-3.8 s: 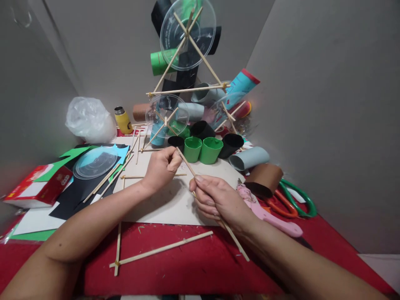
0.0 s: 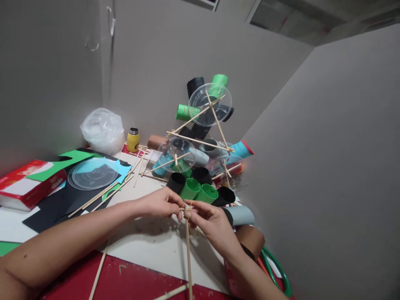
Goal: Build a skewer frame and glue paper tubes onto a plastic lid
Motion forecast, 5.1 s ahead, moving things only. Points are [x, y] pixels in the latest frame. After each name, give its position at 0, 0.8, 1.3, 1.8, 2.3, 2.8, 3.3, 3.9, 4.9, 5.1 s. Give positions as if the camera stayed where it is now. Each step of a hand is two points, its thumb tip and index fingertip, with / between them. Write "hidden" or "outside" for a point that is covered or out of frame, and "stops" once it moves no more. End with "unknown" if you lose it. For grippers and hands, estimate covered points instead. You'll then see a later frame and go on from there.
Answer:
wooden skewer: [189, 255] [188, 262] [189, 264] [190, 269] [190, 268] [191, 273] [189, 275] [189, 275] [191, 269] [192, 270]
wooden skewer frame: [145, 250] [144, 255] [143, 256] [144, 257] [144, 258] [144, 259] [145, 258] [145, 259] [147, 256] [148, 255]
yellow rubber band: [189, 207] [185, 211] [184, 213] [190, 219] [192, 220] [195, 222] [194, 219] [186, 214] [192, 216] [192, 216]
left hand: [183, 215]/[184, 221] [188, 223]/[182, 208] [188, 227]/[186, 211] [190, 227]/[186, 217] [189, 226]/[184, 217] [190, 226]/[186, 219] [194, 227]/[188, 220] [190, 227]/[186, 221] [197, 227]/[191, 218] [197, 226]/[189, 217]
right hand: [184, 213]/[181, 205] [182, 212]/[182, 214] [181, 218]/[184, 218] [190, 222]/[192, 234] [192, 226]/[190, 217] [202, 223]/[194, 214] [206, 231]/[201, 217] [197, 222]/[181, 216] [190, 224]/[189, 218] [188, 222]/[189, 221]

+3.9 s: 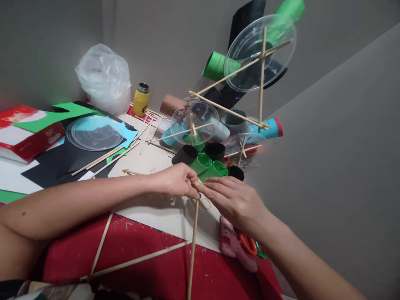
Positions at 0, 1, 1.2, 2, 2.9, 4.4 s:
wooden skewer: [194, 239] [198, 236] [199, 237] [201, 236] [202, 237] [198, 233]
yellow rubber band: [198, 186] [202, 188] [202, 188] [203, 189] [209, 195] [203, 188]
left hand: [199, 198]/[196, 192] [209, 200]/[202, 190] [209, 199]/[201, 190] [210, 199]/[202, 190] [214, 204]/[203, 192] [207, 202]/[204, 192]
right hand: [208, 196]/[192, 187] [201, 196]/[197, 190] [198, 194]/[197, 192] [198, 185]/[198, 185] [217, 203]/[213, 202] [201, 180]/[201, 178]

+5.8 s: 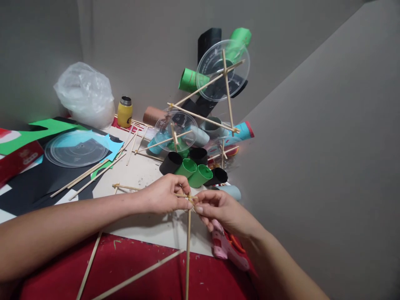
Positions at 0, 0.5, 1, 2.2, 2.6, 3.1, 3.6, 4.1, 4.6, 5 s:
wooden skewer: [188, 246] [188, 245] [188, 245] [188, 244] [188, 243] [188, 243] [186, 242] [193, 219] [191, 217] [190, 218]
wooden skewer frame: [144, 237] [144, 236] [144, 236] [144, 238] [144, 237] [144, 236] [144, 232] [152, 221] [156, 217] [157, 215]
yellow rubber band: [192, 200] [193, 200] [192, 197] [190, 197] [190, 196] [189, 195] [185, 187] [183, 177] [187, 174] [188, 174]
left hand: [194, 208]/[189, 198] [197, 209]/[191, 200] [196, 210]/[189, 200] [194, 210]/[189, 198] [193, 207]/[179, 190] [194, 204]/[189, 192] [192, 188]/[185, 187] [193, 173]/[182, 180] [194, 172]/[182, 181] [195, 175]/[184, 180]
right hand: [194, 210]/[192, 206] [198, 205]/[199, 206] [201, 198]/[195, 198] [189, 191]/[189, 195] [186, 189]/[184, 193] [194, 193]/[193, 206] [179, 222]/[181, 233] [190, 211]/[180, 221] [188, 208]/[177, 219] [188, 206]/[180, 219]

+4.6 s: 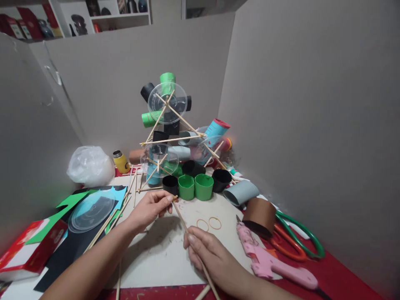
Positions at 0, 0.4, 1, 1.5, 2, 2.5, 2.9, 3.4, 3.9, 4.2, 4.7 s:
wooden skewer: [193, 242] [193, 243] [197, 248] [202, 250] [206, 252] [205, 260] [206, 269] [201, 275] [197, 276] [189, 266] [141, 216]
wooden skewer frame: [156, 254] [158, 252] [160, 257] [160, 265] [170, 273] [164, 269] [162, 280] [161, 281] [158, 286] [152, 281] outside
yellow rubber band: [174, 199] [176, 199] [175, 200] [177, 199] [181, 201] [183, 207] [183, 212] [184, 216] [184, 224] [182, 225] [216, 218]
left hand: [176, 195]/[175, 207] [178, 198]/[178, 205] [178, 201]/[180, 207] [178, 200]/[177, 201] [206, 290]/[193, 287] outside outside outside outside outside [54, 257]/[69, 221]
right hand: [186, 233]/[186, 250] [185, 232]/[189, 249] [186, 233]/[186, 247] [188, 235]/[186, 230] [198, 236]/[189, 222] [193, 241]/[187, 226] [192, 246]/[189, 227] [189, 251]/[183, 223] [185, 252]/[182, 226] [189, 241]/[183, 223] [207, 231]/[191, 213]

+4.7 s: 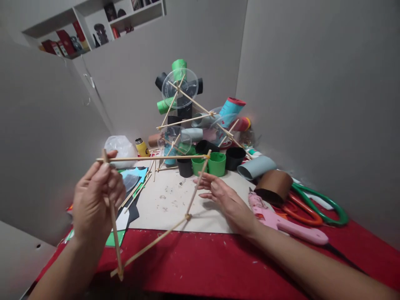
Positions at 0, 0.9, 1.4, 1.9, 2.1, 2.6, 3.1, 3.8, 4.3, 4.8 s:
wooden skewer: [156, 157] [167, 184] [167, 190] [166, 190] [169, 190] [173, 189] [175, 188] [170, 189] stops
wooden skewer frame: [156, 204] [174, 220] [170, 224] [171, 221] [173, 224] [176, 227] [175, 225] [171, 226] [170, 229] [170, 232]
yellow rubber band: [208, 157] [194, 180] hidden hidden hidden hidden hidden hidden [194, 191] [191, 192]
left hand: [113, 167]/[117, 155] [145, 187]/[144, 188] [149, 190]/[149, 191] [148, 190]/[149, 191] [149, 191]/[150, 190] [150, 192]/[151, 190] [151, 191]/[149, 192] [150, 189]/[147, 190] [150, 191]/[147, 193] [150, 192]/[147, 194]
right hand: [210, 182]/[199, 175] [195, 195]/[194, 196] [167, 192]/[165, 185] [159, 191]/[160, 196] [160, 192]/[160, 197] [162, 192]/[164, 199] [162, 190]/[162, 197] [165, 183]/[162, 180] unknown

